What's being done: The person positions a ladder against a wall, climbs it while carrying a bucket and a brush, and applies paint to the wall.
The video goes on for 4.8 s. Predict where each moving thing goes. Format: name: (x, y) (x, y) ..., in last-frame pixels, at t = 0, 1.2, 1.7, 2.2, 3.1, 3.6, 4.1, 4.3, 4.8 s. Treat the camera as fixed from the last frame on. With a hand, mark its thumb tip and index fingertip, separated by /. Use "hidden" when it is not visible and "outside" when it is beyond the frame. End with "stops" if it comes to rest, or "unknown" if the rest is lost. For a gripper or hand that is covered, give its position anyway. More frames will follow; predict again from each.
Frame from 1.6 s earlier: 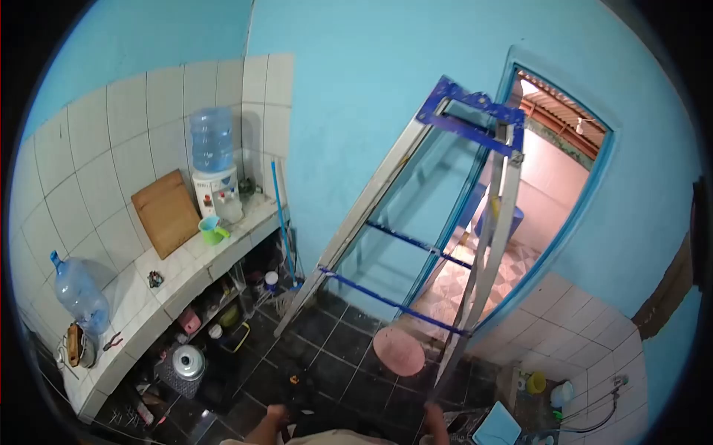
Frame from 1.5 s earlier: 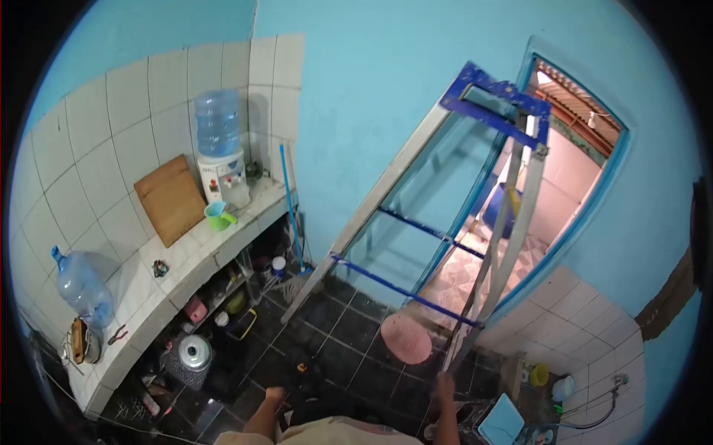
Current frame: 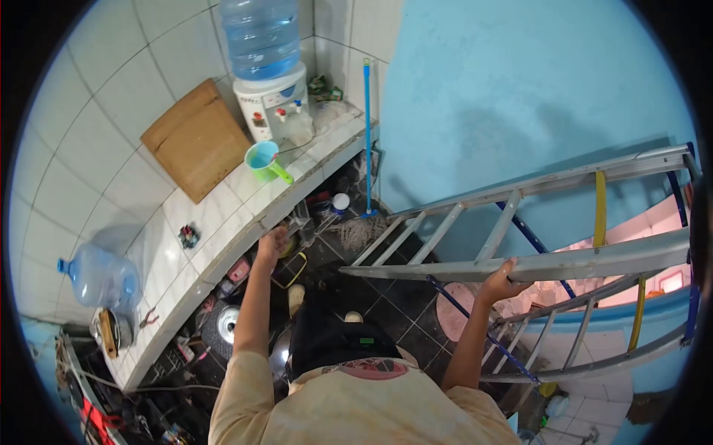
aluminium stepladder with blue top: (535, 267) (569, 273) (580, 264) (586, 274) (570, 298) (561, 342) (574, 345) (573, 348) (566, 363)
left hand: (279, 229)/(284, 233) (343, 229)/(346, 231) (460, 301)/(473, 262) (498, 298)/(501, 271) (519, 295)/(512, 279) (549, 306)/(542, 291) (547, 291)/(542, 278) (544, 291)/(538, 277) (554, 313)/(555, 292)
right hand: (514, 259)/(531, 265) (505, 278)/(518, 284) (589, 396)/(590, 409) (587, 378)/(591, 374) (602, 393)/(591, 380) outside/(578, 439) outside outside outside

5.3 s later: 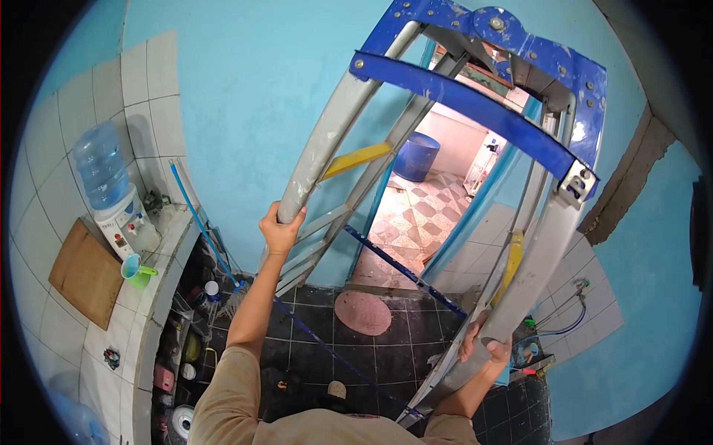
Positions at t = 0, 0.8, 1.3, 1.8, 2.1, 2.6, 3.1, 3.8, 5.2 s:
aluminium stepladder with blue top: (418, 245) (414, 283) (433, 295) (442, 234) (438, 238) (439, 258) (445, 254) (412, 307) (362, 189)
left hand: (302, 207)/(289, 207) (292, 217)/(281, 215) (320, 214)/(309, 214) (353, 201)/(336, 193) (350, 206)/(334, 195) (356, 198)/(343, 189) (369, 187)/(355, 180) (315, 197)/(302, 188) (281, 189)/(266, 188)
right hand: (491, 345)/(478, 329) (443, 416)/(441, 396) (419, 430)/(433, 400) (413, 382)/(415, 371) (414, 389)/(414, 378) (411, 394)/(416, 379) (403, 373)/(408, 365) (483, 430)/(474, 406) (466, 214)/(445, 210)

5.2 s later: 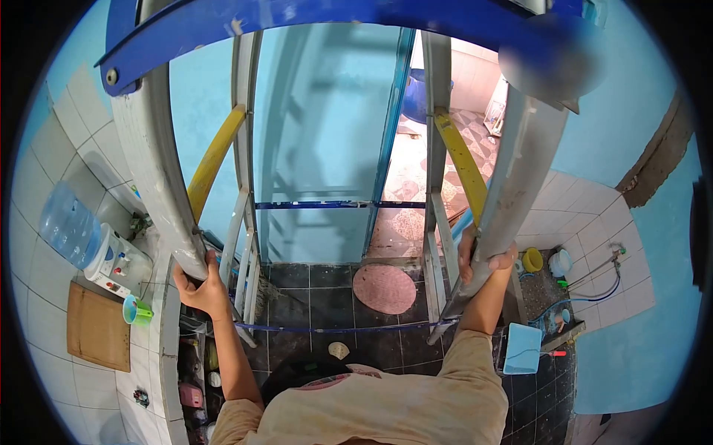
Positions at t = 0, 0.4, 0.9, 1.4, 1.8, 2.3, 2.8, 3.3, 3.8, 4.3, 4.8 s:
aluminium stepladder with blue top: (345, 189) (331, 199) (329, 205) (277, 204) stops
green plastic paint scoop with brush: (136, 310) (136, 310) (136, 310) (136, 310) (134, 310) (133, 309) (122, 284) (108, 186) (94, 126) (94, 108) (100, 28)
left hand: (209, 251)/(189, 257) (226, 252)/(201, 255) (238, 273)/(219, 245) (136, 302)/(140, 297) (141, 309)/(149, 316) (141, 304)/(145, 308) (124, 297)/(128, 304) (96, 195)/(103, 211) (79, 112)/(88, 132) (92, 93)/(89, 113) (81, 128)/(95, 137)
right hand: (511, 275)/(474, 257) (523, 267)/(484, 240) (476, 248)/(489, 222) (409, 319)/(481, 290) (194, 256)/(211, 269) (230, 250)/(246, 249) (240, 253)/(258, 252) (201, 258)/(194, 268) (51, 183)/(77, 163) (64, 140)/(65, 118) unknown

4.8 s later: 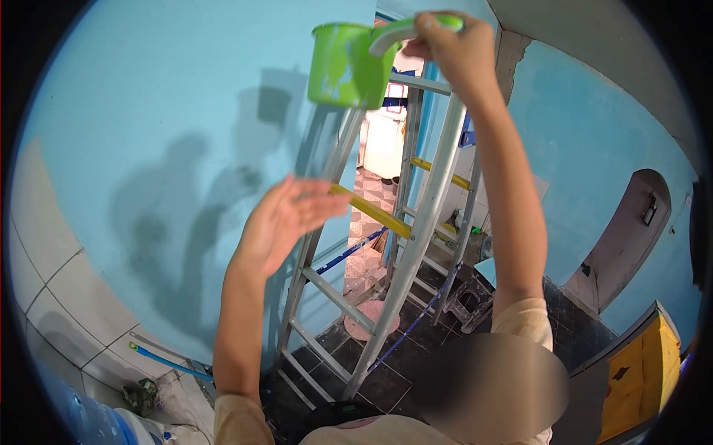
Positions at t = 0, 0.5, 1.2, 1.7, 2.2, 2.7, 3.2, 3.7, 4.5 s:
green plastic paint scoop with brush: (353, 67) (421, 44) (426, 58) (429, 59) (426, 58) hidden hidden hidden hidden
left hand: (288, 173)/(328, 185) (215, 352)/(226, 349) (230, 365)/(238, 363) (232, 354)/(237, 353) (218, 363)/(222, 360) (219, 425)/(220, 422) (261, 278)/(249, 271) (279, 255)/(280, 248) (257, 426)/(256, 425)
right hand: (417, 19)/(423, 16) (435, 6)/(443, 14) (435, 31)/(448, 33) (433, 36)/(452, 36) (458, 54)/(482, 41) (436, 143)/(448, 138) (423, 176)/(435, 180) (433, 178)/(443, 184) (433, 185)/(433, 185)

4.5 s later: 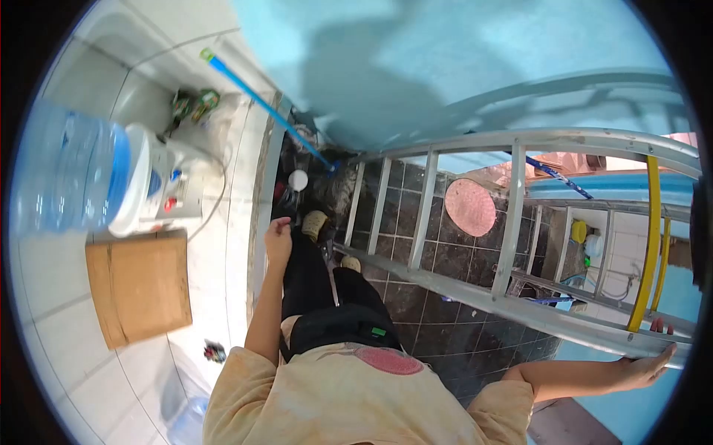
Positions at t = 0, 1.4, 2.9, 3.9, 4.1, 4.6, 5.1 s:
mop with blue handle: (281, 120) (281, 120) outside outside outside (267, 427) (266, 438)
left hand: (284, 223)/(285, 220) (261, 168)/(255, 161) outside outside outside (247, 437)/(251, 433) outside/(254, 444)
right hand: (673, 345)/(671, 328) (675, 343)/(675, 335) (671, 315)/(675, 321) outside outside/(251, 437) (362, 357)/(363, 343) (328, 376)/(326, 363)

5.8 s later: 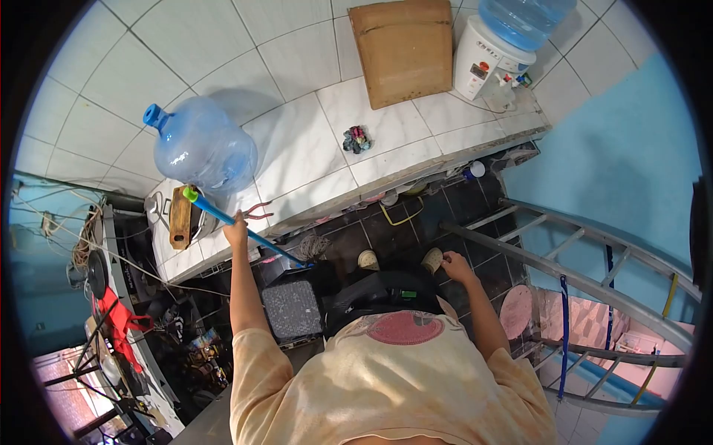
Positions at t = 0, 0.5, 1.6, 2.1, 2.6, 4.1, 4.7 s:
mop with blue handle: (251, 235) (259, 231) (259, 228) (279, 225) (256, 241) hidden hidden
left hand: (240, 209)/(241, 221) (250, 206)/(253, 215) (259, 211)/(238, 218) (281, 200)/(277, 210) (248, 224)/(251, 234) (498, 132)/(494, 132) (606, 179)/(603, 181)
right hand: (442, 262)/(444, 255) (445, 266)/(449, 258) (440, 261)/(446, 247) (453, 271)/(460, 262) (453, 281)/(458, 277) (620, 294)/(613, 314) (617, 299)/(611, 308)

